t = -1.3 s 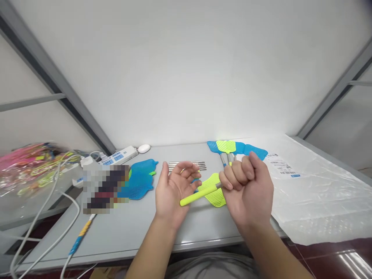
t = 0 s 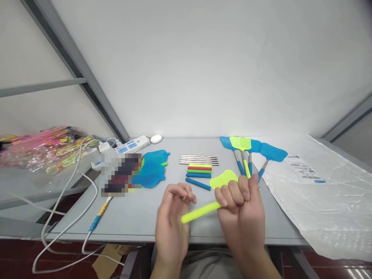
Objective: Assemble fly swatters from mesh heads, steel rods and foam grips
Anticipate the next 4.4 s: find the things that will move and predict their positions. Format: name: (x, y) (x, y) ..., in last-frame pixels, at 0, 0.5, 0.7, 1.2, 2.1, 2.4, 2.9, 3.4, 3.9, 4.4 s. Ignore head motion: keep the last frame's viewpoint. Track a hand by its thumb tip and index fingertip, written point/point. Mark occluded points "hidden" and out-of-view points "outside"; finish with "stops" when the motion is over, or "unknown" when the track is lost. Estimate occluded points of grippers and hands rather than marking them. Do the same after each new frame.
neon yellow foam grip: (201, 212) (217, 202) (219, 207) hidden hidden hidden hidden hidden hidden hidden
telescopic steel rod: hidden (250, 202) (249, 202) (228, 201) (211, 192) (211, 191) (210, 191) (213, 186) (226, 192) (225, 195)
neon yellow mesh swatter head: (224, 182) (224, 182) (224, 182) (224, 182) (228, 200) (225, 199) (239, 196) (270, 183) (269, 190) (270, 190)
left hand: (175, 192)/(186, 200) (200, 196)/(196, 215) (198, 197)/(193, 217) (216, 210)/(216, 215) (203, 198)/(204, 199) (203, 196)/(205, 197) (201, 196)/(205, 197) (205, 196)/(206, 191) (213, 200)/(217, 194) (212, 201)/(216, 195)
right hand: (259, 174)/(248, 201) (258, 191)/(244, 199) (255, 190)/(241, 200) (227, 203)/(221, 202) (218, 211)/(225, 207) (219, 209)/(222, 204) (244, 207)/(240, 198) (277, 190)/(270, 187) (264, 192)/(259, 202) (260, 193)/(261, 214)

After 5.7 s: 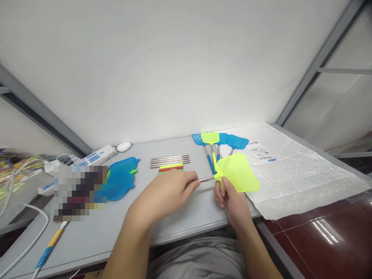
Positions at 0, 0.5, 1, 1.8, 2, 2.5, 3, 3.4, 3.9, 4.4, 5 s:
neon yellow foam grip: hidden hidden (162, 219) (154, 224) (152, 218) (139, 193) (151, 187) (145, 172) (147, 179) (114, 162) (132, 170)
telescopic steel rod: (206, 179) (205, 188) (194, 202) (221, 198) (216, 196) (230, 188) (251, 196) (258, 202) (265, 197) (247, 200) (253, 190)
neon yellow mesh swatter head: (238, 173) (245, 181) (235, 180) (280, 175) (272, 177) (331, 178) (367, 206) hidden hidden hidden outside
left hand: (198, 181)/(193, 192) (203, 190)/(190, 199) (199, 197)/(197, 215) (204, 208)/(191, 217) (204, 205)/(190, 215) (190, 194)/(180, 199) (196, 193)/(187, 193) (186, 186)/(175, 183) (190, 187)/(178, 187) (155, 168)/(148, 174) (186, 186)/(177, 179)
right hand: (224, 177)/(225, 195) (215, 180)/(218, 193) (202, 190)/(205, 196) (223, 189)/(228, 205) (212, 191)/(216, 215) (252, 180)/(258, 205) (227, 183)/(229, 201) (237, 186)/(240, 206) (241, 180)/(247, 200) (253, 187)/(256, 211) (252, 180)/(243, 199)

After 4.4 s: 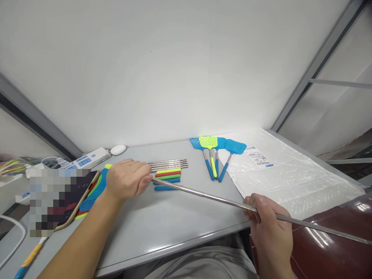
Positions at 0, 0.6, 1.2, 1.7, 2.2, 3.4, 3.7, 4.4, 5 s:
neon yellow foam grip: (108, 167) (127, 175) (98, 162) (121, 170) (152, 178) (143, 172) (137, 171) (140, 171) (185, 188)
telescopic steel rod: (250, 208) (254, 196) (233, 196) (242, 200) (253, 202) (235, 201) (233, 201) (232, 198) (253, 204)
neon yellow mesh swatter head: hidden outside (366, 237) hidden hidden (339, 240) (339, 240) (333, 232) (345, 229)
left hand: (152, 173)/(145, 180) (185, 192)/(176, 184) (147, 165)/(144, 174) (108, 157)/(117, 165) (141, 166)/(142, 178) (134, 160)/(132, 172) (129, 157)/(130, 169) (134, 157)/(135, 170) (179, 179)/(171, 191)
right hand: (255, 193)/(259, 219) (253, 186)/(244, 206) (251, 186)/(252, 209) (265, 192)/(265, 214) (259, 190)/(265, 211) (241, 191)/(244, 212) (247, 192)/(247, 213) (253, 189)/(252, 211) (244, 189)/(246, 211)

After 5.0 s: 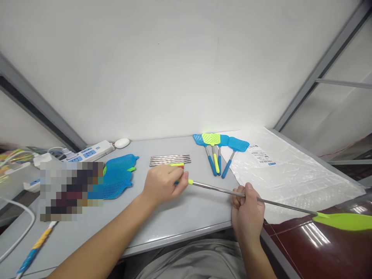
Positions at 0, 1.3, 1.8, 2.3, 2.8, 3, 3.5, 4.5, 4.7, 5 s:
neon yellow foam grip: (189, 181) (180, 178) (159, 165) (151, 163) (169, 170) (186, 180) (192, 179) (220, 162) (219, 165) (222, 168)
telescopic steel rod: (256, 198) (221, 187) (199, 172) (194, 172) (201, 175) (202, 183) (207, 178) (227, 144) (226, 146) hidden
neon yellow mesh swatter head: (348, 222) (295, 202) (270, 182) (265, 187) (254, 182) (247, 188) (245, 176) (230, 135) (228, 138) (225, 138)
left hand: (183, 173)/(175, 184) (172, 166)/(164, 179) (152, 154)/(143, 170) (146, 152)/(139, 168) (162, 160)/(156, 174) (178, 169)/(171, 182) (192, 181)/(190, 177) (227, 147)/(223, 152) (226, 149)/(222, 154) (226, 153)/(222, 155)
right hand: (247, 184)/(248, 205) (250, 183)/(241, 202) (239, 182)/(224, 182) (246, 188)/(246, 191) (241, 185)/(246, 187) (228, 193)/(234, 195) (231, 184)/(234, 197) unknown

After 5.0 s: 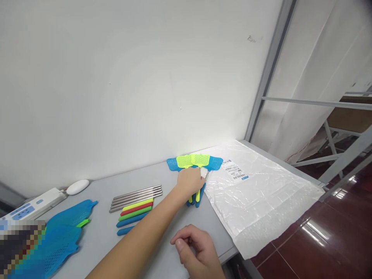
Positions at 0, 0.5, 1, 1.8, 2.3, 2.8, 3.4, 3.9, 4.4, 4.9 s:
left hand: (201, 178)/(197, 181) (199, 179)/(197, 181) (201, 180)/(198, 181) (137, 199)/(134, 209) (167, 226)/(164, 228) (169, 228)/(168, 231) (162, 219)/(165, 226) (200, 175)/(198, 174) stops
right hand: (176, 240)/(170, 246) (176, 240)/(171, 247) (178, 240)/(171, 248) (178, 245)/(176, 249) (178, 240)/(178, 226) (196, 209)/(196, 195) (195, 209)/(194, 200) (197, 211)/(197, 193) (195, 210)/(198, 192) (194, 211)/(197, 191)

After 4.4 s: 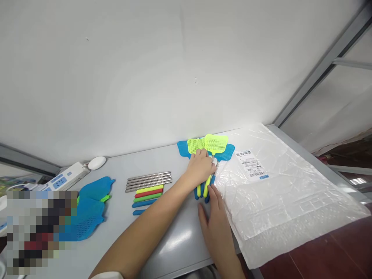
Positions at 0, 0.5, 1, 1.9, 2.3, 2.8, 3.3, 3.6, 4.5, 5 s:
telescopic steel rod: (213, 160) (213, 163) (213, 167) stops
neon yellow mesh swatter head: (216, 143) (216, 148) (218, 151) stops
blue foam grip: (139, 212) (139, 212) (139, 212) (139, 212) (139, 212) (145, 234) (129, 237) (134, 259) outside outside
telescopic steel rod: (149, 175) (149, 175) (149, 175) (149, 175) (142, 179) (147, 171) (178, 234) (181, 242) (179, 270) (174, 267)
left hand: (213, 163)/(209, 166) (213, 166)/(210, 165) (164, 184)/(164, 186) (119, 236)/(125, 230) (124, 236)/(135, 220) (142, 238)/(143, 233) (117, 247)/(128, 242) (128, 253)/(129, 264) (154, 276)/outside (117, 243)/(142, 241)
right hand: (203, 205)/(208, 187) (202, 205)/(207, 186) (205, 208)/(205, 197) (143, 187)/(145, 187) (146, 177)/(149, 179) (150, 171)/(153, 172) (185, 244)/(183, 240) (191, 255)/(186, 244) (180, 278)/(179, 266) (179, 274)/(182, 271)

